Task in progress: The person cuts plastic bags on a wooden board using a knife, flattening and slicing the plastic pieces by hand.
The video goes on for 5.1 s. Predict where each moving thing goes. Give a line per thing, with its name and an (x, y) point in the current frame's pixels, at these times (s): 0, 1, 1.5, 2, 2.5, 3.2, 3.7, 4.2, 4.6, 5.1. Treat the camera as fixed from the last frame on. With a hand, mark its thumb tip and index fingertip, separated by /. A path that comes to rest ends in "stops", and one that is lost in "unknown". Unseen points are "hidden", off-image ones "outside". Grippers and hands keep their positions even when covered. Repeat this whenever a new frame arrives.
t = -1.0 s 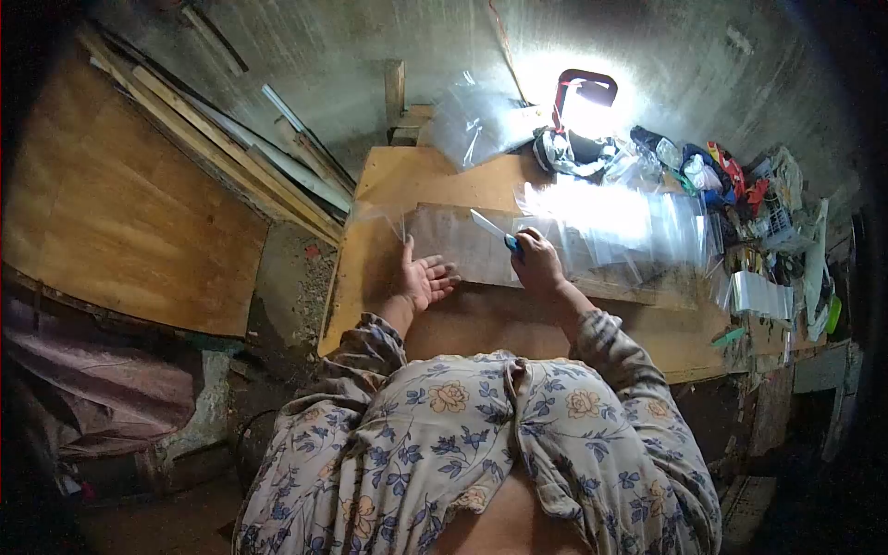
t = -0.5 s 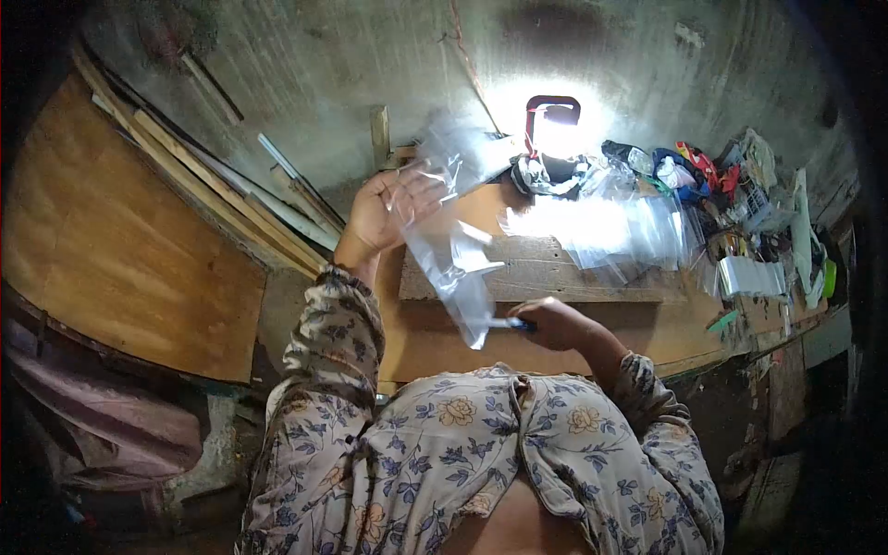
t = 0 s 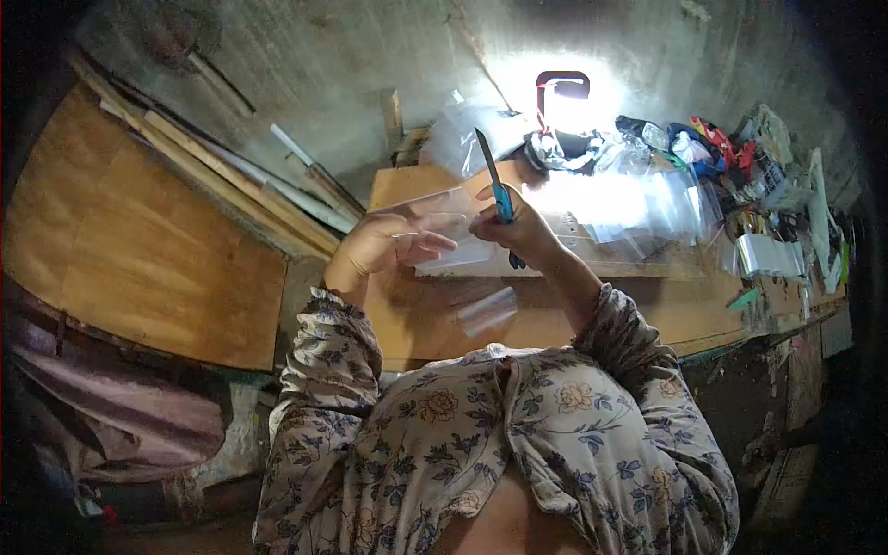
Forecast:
blue-handled utility knife: (501, 196) (479, 208) (490, 209) (502, 208) (445, 213) (340, 143) (483, 75) (538, 125) (544, 142) (559, 179)
long clear plastic strip: (451, 250) (440, 274) (453, 271) (451, 270) (444, 272) (409, 227) (426, 200) (461, 231) (462, 236) (473, 243)
left hand: (417, 217)/(448, 203) (422, 246)/(435, 247) (421, 256)/(416, 248) (415, 244)/(412, 241) (416, 239)/(414, 235) (391, 232)/(383, 231) (377, 229)/(373, 229) (421, 246)/(418, 242) (419, 240)/(418, 246) (431, 239)/(427, 249)
right hand: (474, 230)/(478, 193) (452, 231)/(460, 199) (454, 233)/(459, 206) (465, 228)/(472, 214) (448, 220)/(451, 208) (368, 152)/(372, 137) (473, 108)/(484, 107) (527, 148)/(525, 148) (534, 166)/(533, 169) (547, 195)/(546, 197)

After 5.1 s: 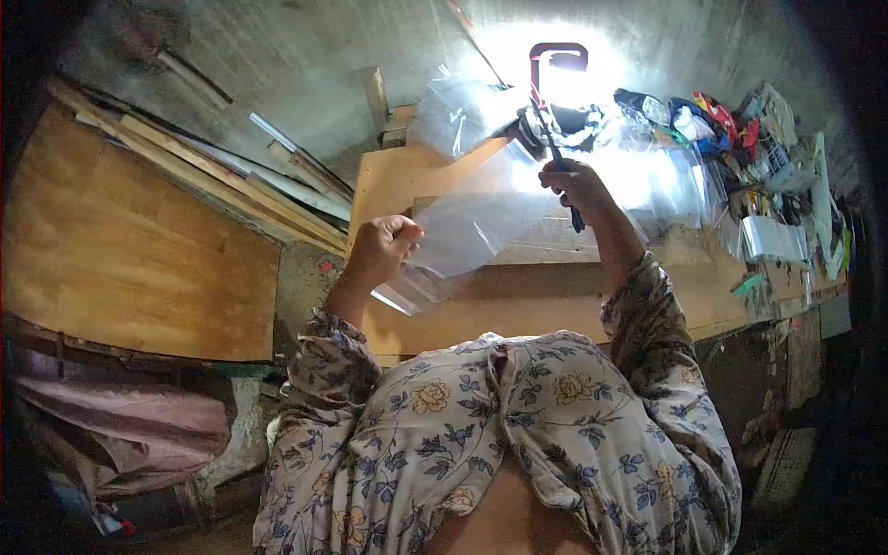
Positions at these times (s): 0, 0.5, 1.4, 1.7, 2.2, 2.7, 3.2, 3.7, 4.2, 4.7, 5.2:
blue-handled utility knife: (556, 157) (556, 213) (548, 223) (551, 220) (590, 285) (576, 273) (573, 242) (545, 208) (677, 174) (705, 165) (546, 195)
long clear plastic strip: (465, 229) (493, 236) (464, 231) (462, 232) (462, 228) (463, 227) (462, 225) (461, 219) (452, 188) stops
short clear plastic piece: hidden hidden hidden hidden hidden hidden hidden (537, 239) (672, 182) (683, 179) hidden
left hand: (419, 226)/(416, 237) (457, 223)/(446, 227) (542, 251)/(546, 237) (557, 262)/(551, 232) (543, 245)/(552, 228) (544, 248)/(553, 228) (544, 249)/(554, 222) (521, 239)/(529, 201) (498, 244)/(495, 209) (506, 245)/(491, 213) (507, 233)/(497, 210)
right hand: (544, 175)/(542, 177) (552, 225)/(560, 223) (563, 245)/(549, 204) (560, 245)/(555, 202) (587, 304)/(598, 279) (579, 290)/(582, 271) (577, 255)/(578, 240) (547, 222)/(555, 218) (673, 184)/(679, 178) (698, 168)/(711, 177) (544, 201)/(555, 196)

